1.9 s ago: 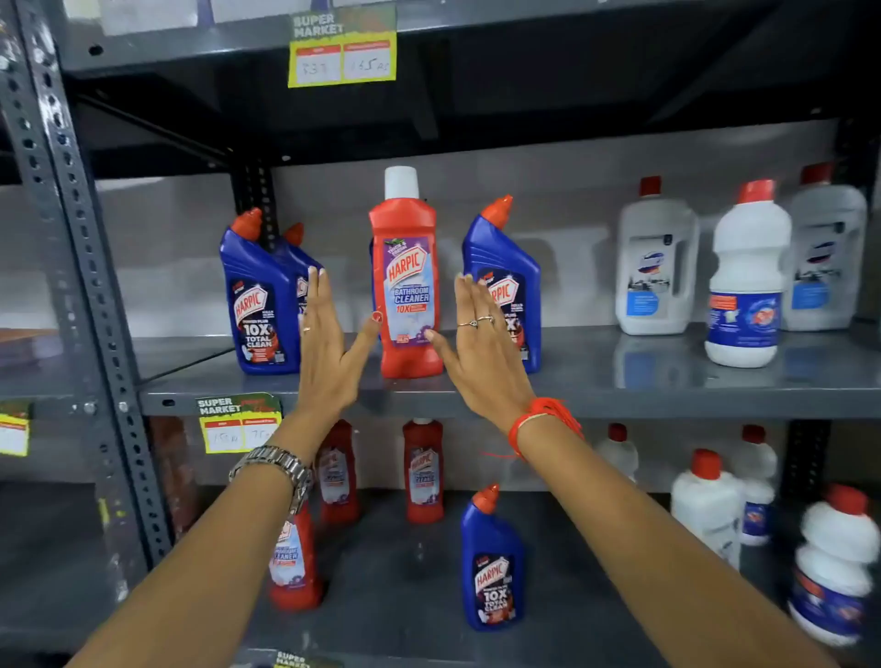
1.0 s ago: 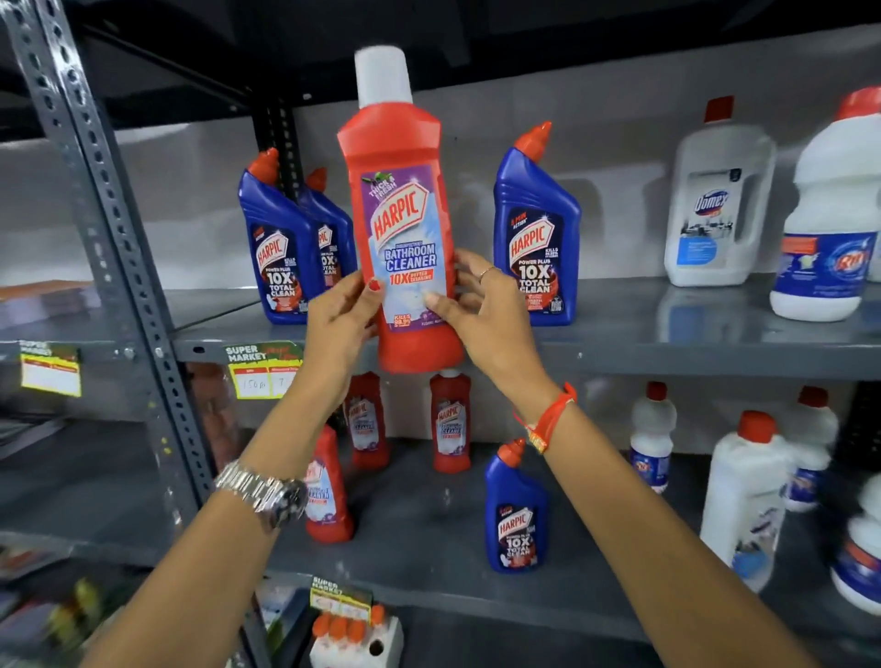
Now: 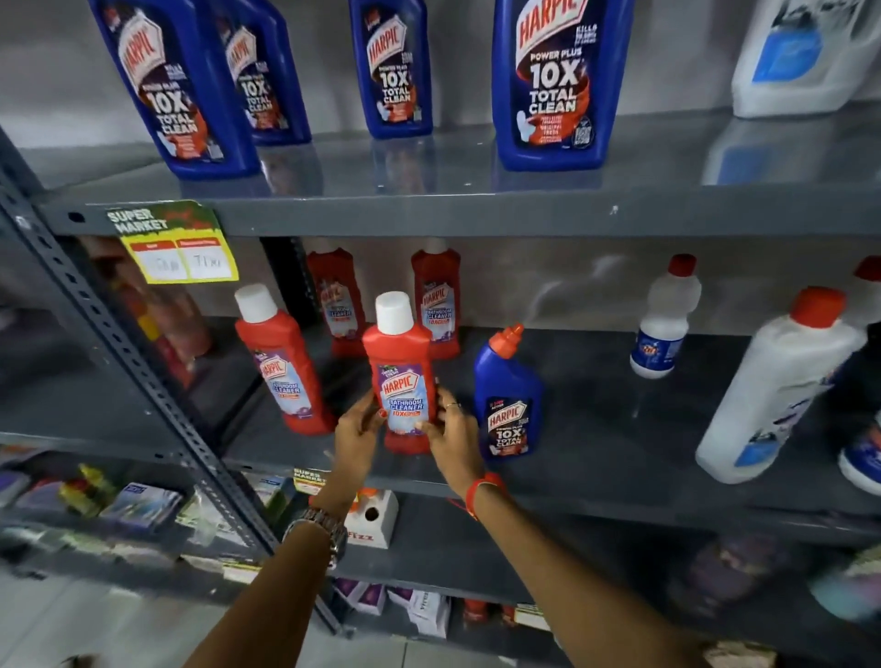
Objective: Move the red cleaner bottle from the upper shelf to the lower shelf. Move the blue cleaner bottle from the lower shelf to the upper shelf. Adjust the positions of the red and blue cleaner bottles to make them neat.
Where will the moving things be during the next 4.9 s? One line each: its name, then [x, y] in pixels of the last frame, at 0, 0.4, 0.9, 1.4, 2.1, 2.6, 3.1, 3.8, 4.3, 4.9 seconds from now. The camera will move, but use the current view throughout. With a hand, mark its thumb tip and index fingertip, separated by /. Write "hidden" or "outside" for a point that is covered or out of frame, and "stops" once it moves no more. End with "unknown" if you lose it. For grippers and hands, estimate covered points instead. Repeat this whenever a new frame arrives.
red Harpic bathroom cleaner bottle: [402, 377] [403, 383] [403, 383] [403, 383] [403, 383] [403, 383] [403, 383] [429, 382] stops
blue Harpic toilet cleaner bottle: [507, 399] [507, 399] [505, 404] [478, 357] outside [374, 28] [377, 45] [377, 45] [377, 45] [376, 35]
left hand: [384, 417]/[384, 393] [400, 417]/[387, 391] [482, 414]/[481, 390] [428, 379]/[404, 316] outside [311, 35]/[303, 8] [349, 372]/[349, 348] [402, 401]/[402, 374] [283, 219]/[288, 197] [346, 91]/[349, 95]
right hand: [417, 426]/[429, 389] [483, 408]/[483, 382] [529, 407]/[539, 382] [522, 380]/[547, 324] outside [401, 41]/outside [441, 370]/[435, 346] [444, 403]/[450, 378] [445, 231]/[435, 197] [415, 120]/[427, 100]

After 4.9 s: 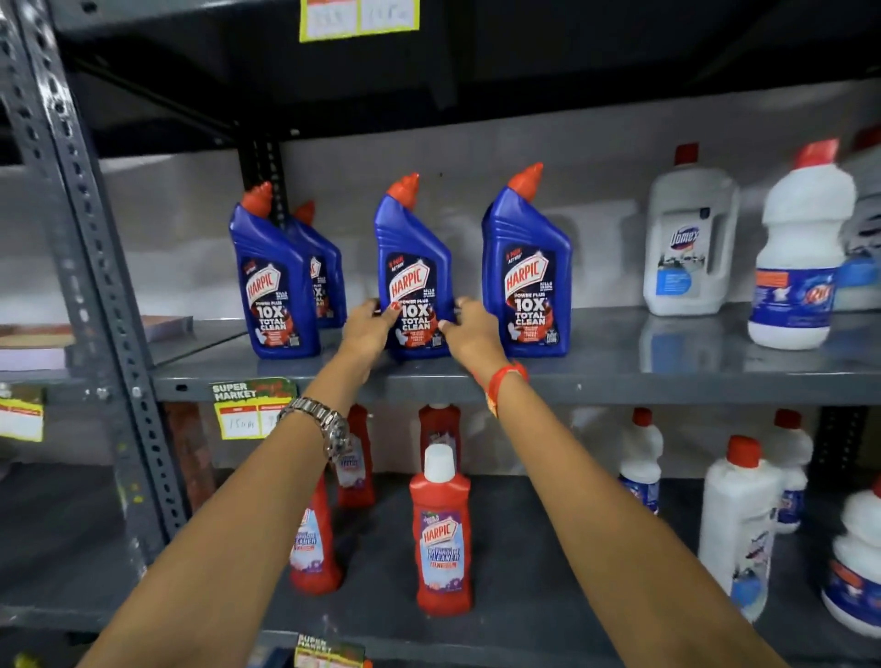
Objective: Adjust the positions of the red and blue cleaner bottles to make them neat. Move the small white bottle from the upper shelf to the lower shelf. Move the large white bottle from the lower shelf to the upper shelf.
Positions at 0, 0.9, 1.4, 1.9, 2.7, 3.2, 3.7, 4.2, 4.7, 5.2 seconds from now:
blue Harpic toilet cleaner bottle: [414, 275] [391, 301] stops
small white bottle with red cap: [801, 248] [801, 248] [814, 248] [859, 248] [693, 543] [651, 532] [687, 536] stops
large white Domex bottle: [739, 530] [739, 530] [739, 530] [739, 530] [739, 530] [739, 530] [732, 527] [756, 565] [847, 437] [869, 190]
left hand: [395, 307]/[393, 307] [534, 247]/[517, 221] [819, 251]/[768, 240] [865, 241]/[816, 246] [670, 556]/[650, 521] [618, 550]/[606, 523] [732, 545]/[700, 516] [743, 581]/[733, 555] [805, 464]/[819, 436] [810, 189]/[854, 197]
right hand: [440, 325]/[446, 311] [685, 322]/[702, 283] [797, 326]/[825, 287] [829, 346]/[836, 299] [656, 618]/[661, 561] [630, 602]/[639, 554] [767, 553]/[769, 519] [807, 602]/[794, 590] outside outside

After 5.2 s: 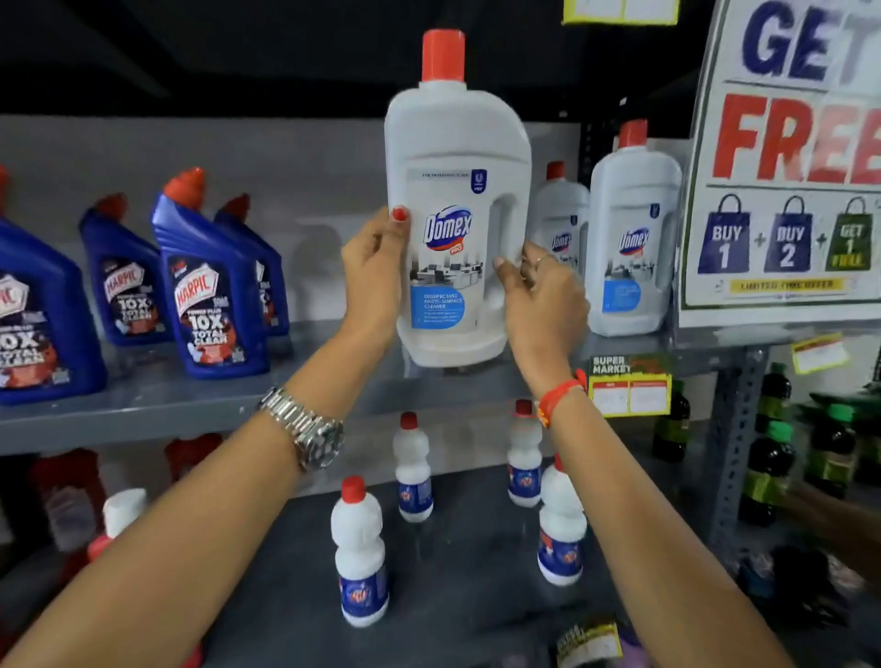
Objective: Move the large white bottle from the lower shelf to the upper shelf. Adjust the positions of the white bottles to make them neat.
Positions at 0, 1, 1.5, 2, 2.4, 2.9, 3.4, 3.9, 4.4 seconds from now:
small white bottle with red cap: [359, 554] [359, 554] [359, 548] [383, 545] [445, 540] [446, 548] stops
large white Domex bottle: [456, 213] [457, 296] [457, 296] [457, 296] [457, 296] [457, 296] [457, 296] [454, 244] [454, 245]
left hand: [398, 211]/[426, 219] [360, 396]/[334, 357] [366, 577]/[333, 531] [394, 549]/[374, 531] [457, 543]/[434, 519] [451, 485]/[424, 447] [427, 303]/[400, 280] [431, 300]/[418, 282] [395, 267]/[357, 226]
right hand: [498, 256]/[500, 262] [497, 432]/[491, 403] [353, 652]/[377, 587] [383, 611]/[401, 567] [445, 609]/[459, 566] [497, 508]/[498, 478] [493, 322]/[510, 285] [475, 322]/[506, 275] [481, 295]/[508, 246]

